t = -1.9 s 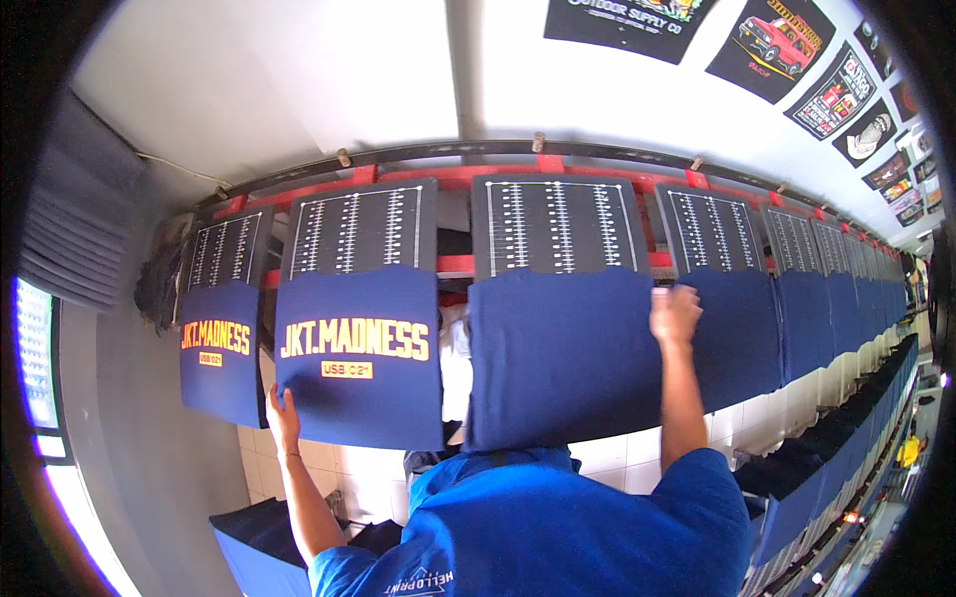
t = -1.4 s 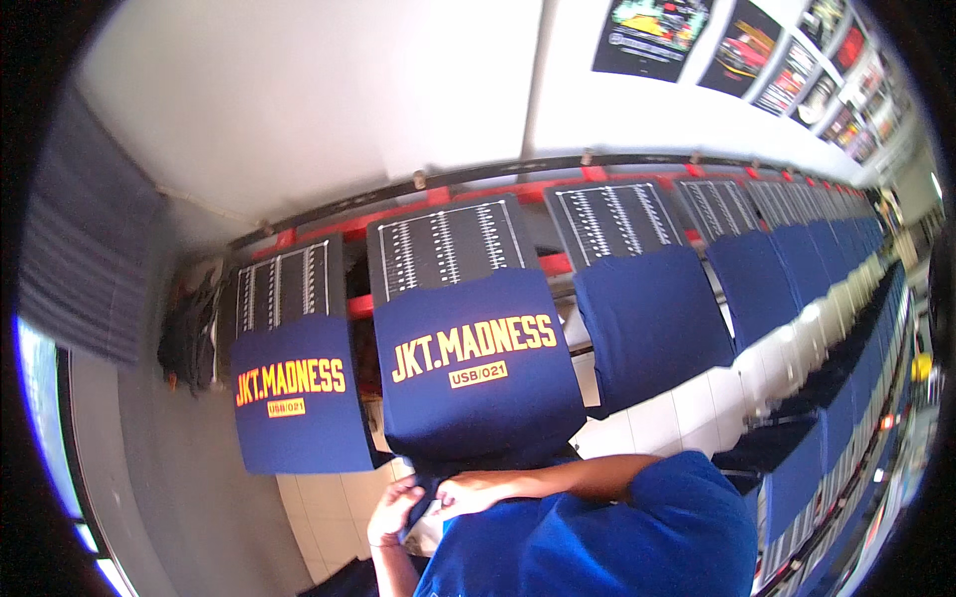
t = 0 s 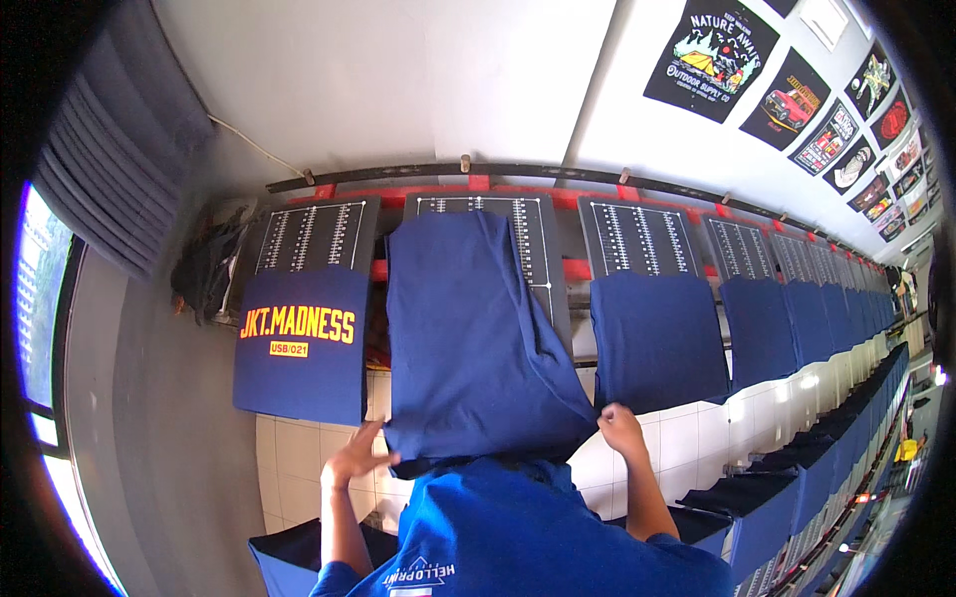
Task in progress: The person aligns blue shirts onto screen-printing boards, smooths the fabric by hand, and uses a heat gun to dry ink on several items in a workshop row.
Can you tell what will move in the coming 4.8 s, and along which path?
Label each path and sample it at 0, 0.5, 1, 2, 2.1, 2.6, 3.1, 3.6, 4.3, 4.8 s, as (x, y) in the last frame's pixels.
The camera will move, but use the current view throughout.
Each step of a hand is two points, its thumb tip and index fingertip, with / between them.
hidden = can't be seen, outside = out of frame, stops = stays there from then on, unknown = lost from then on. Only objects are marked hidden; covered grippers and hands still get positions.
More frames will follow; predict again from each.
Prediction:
navy T-shirt with yellow print: (478, 343) (485, 334) (484, 338) (487, 367) (488, 366) (484, 354) (482, 351) (475, 352) stops
left hand: (396, 453)/(381, 416) (365, 390)/(368, 395) (383, 400)/(375, 402) (432, 305)/(420, 302) (428, 300)/(421, 300) (419, 277)/(414, 277) (460, 330)/(467, 306) (385, 312)/(366, 296) (219, 380)/(216, 381) (243, 415)/(262, 427)
right hand: (598, 418)/(605, 413) (596, 344)/(591, 350) (588, 394)/(587, 393) (531, 303)/(551, 292) (535, 300)/(547, 295) (537, 274)/(542, 273) (520, 296)/(531, 274) (521, 308)/(543, 282) (597, 291)/(627, 285) (249, 451)/(260, 450)

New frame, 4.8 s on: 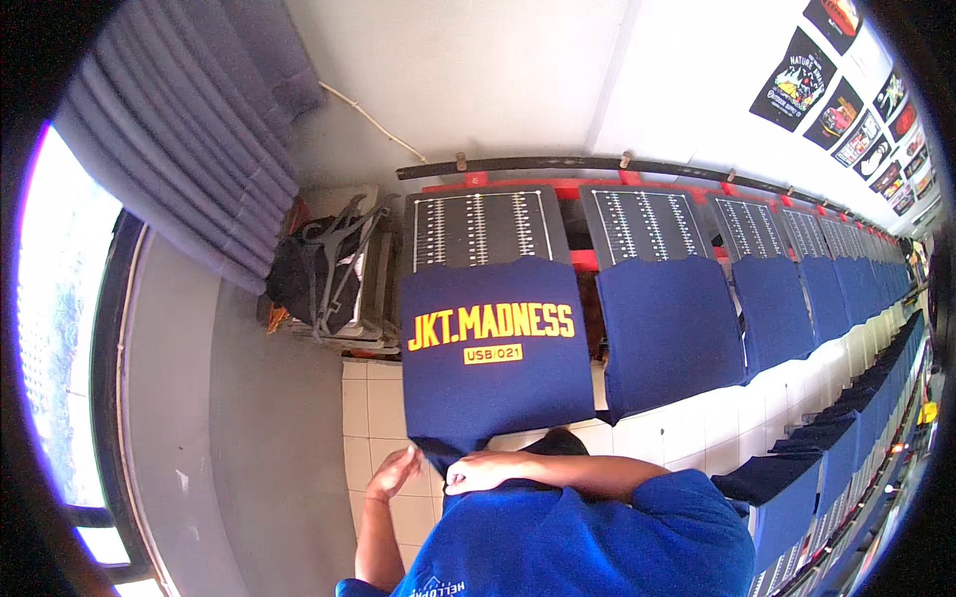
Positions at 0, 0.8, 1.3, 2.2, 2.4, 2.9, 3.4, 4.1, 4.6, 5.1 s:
navy T-shirt with yellow print: (496, 355) (469, 370) (534, 153) (482, 341) (483, 345) (487, 345) (488, 357) (487, 341) (477, 318) (471, 311)
left hand: (407, 446)/(425, 454) (481, 445)/(485, 430) (282, 134)/(289, 119) (382, 472)/(380, 453) (400, 432)/(397, 417) (396, 417)/(408, 412) (389, 442)/(393, 435) (428, 296)/(422, 287) (434, 288)/(428, 285) (439, 283)/(430, 270)
right hand: (451, 487)/(455, 482) (486, 400)/(488, 417) (717, 19)/(695, 19) (607, 392)/(591, 401) (596, 384)/(595, 388) (607, 402)/(607, 406) (606, 419)/(608, 419) (537, 296)/(556, 279) (543, 272)/(547, 273) (532, 270)/(540, 263)

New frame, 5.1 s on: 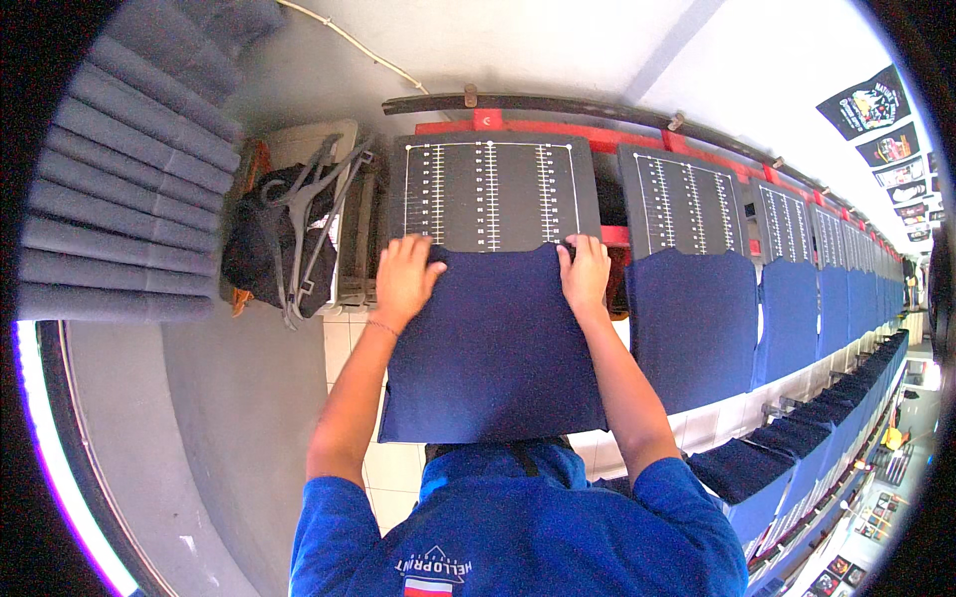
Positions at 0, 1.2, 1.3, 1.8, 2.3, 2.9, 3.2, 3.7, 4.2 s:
navy T-shirt with yellow print: (493, 346) (786, 471) (786, 471) hidden hidden hidden hidden hidden hidden
left hand: (440, 262)/(429, 244) (737, 566)/(752, 553) outside unknown
right hand: (556, 249)/(567, 241) (708, 385)/(732, 383) (689, 419)/(708, 421) (716, 474)/(717, 475) (769, 444)/(767, 441) (834, 402)/(830, 402) (861, 378)/(857, 377) (858, 448)/(852, 450) (835, 519)/(831, 522)

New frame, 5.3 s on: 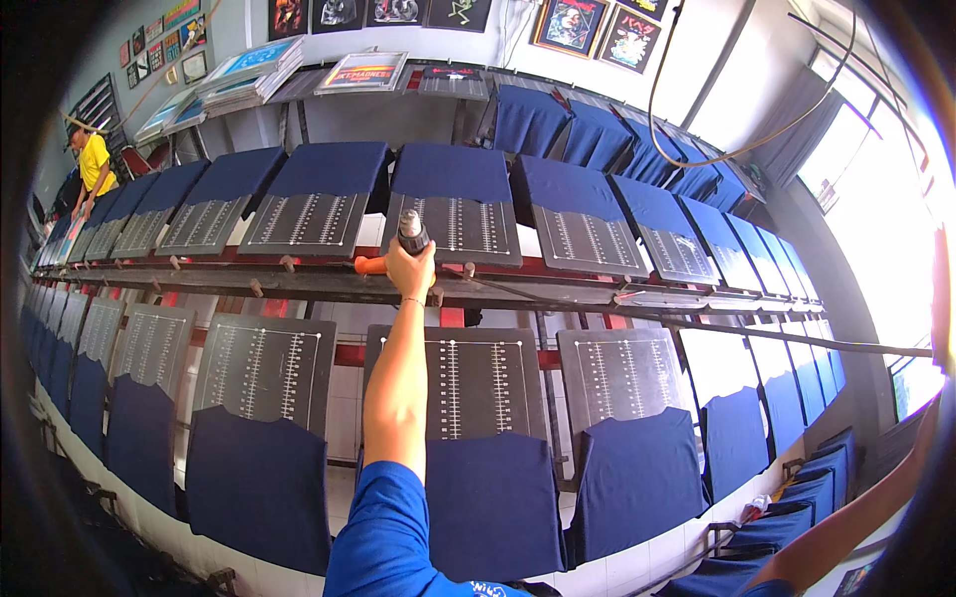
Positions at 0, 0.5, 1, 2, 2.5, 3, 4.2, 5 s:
orange heat gun: (409, 254) (109, 118) hidden hidden hidden hidden hidden hidden
white extension socket with cord: hidden hidden (896, 420) (244, 537) (570, 342) (453, 470) hidden hidden

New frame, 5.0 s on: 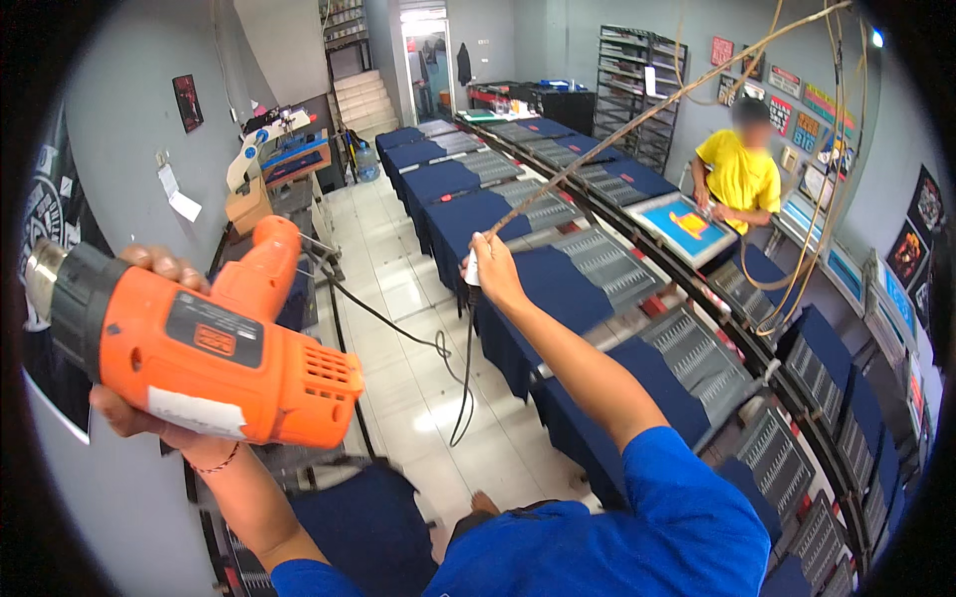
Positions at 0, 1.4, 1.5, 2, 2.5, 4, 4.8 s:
orange heat gun: (202, 351) (339, 72) (340, 70) (426, 70) (498, 110) (528, 142) (532, 141)
white extension socket with cord: (474, 266) (473, 43) (487, 53) (507, 123) (516, 149) stops
right hand: (475, 235)/(471, 247) (484, 38)/(486, 39) (497, 49)/(499, 50) (519, 125)/(521, 126) (484, 174)/(488, 179) (437, 175)/(439, 180) (431, 179)/(432, 185)

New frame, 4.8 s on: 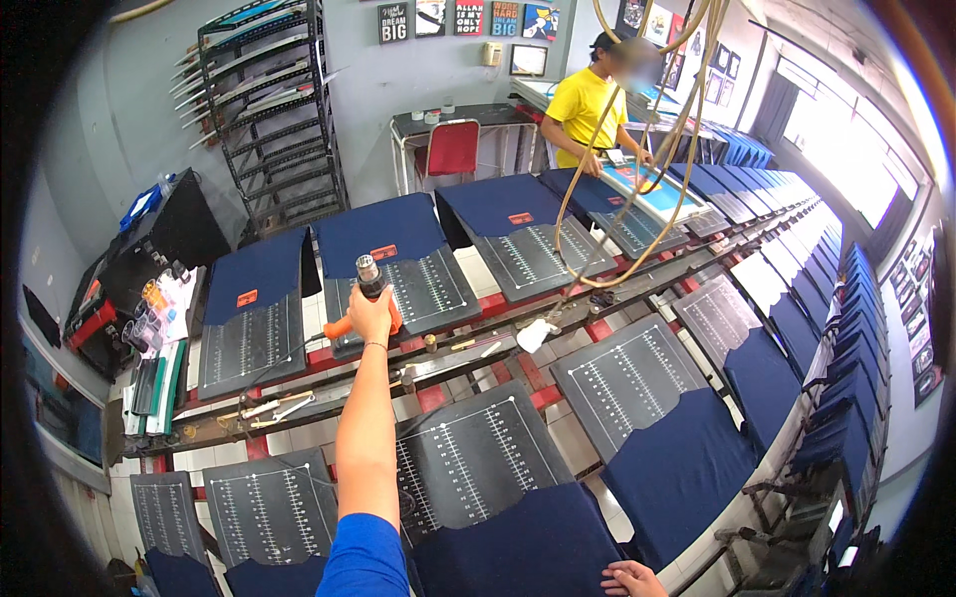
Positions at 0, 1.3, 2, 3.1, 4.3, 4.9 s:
left hand: (388, 288)/(367, 287) outside unknown
right hand: (620, 571)/(614, 566) (513, 548)/(504, 542) outside unknown

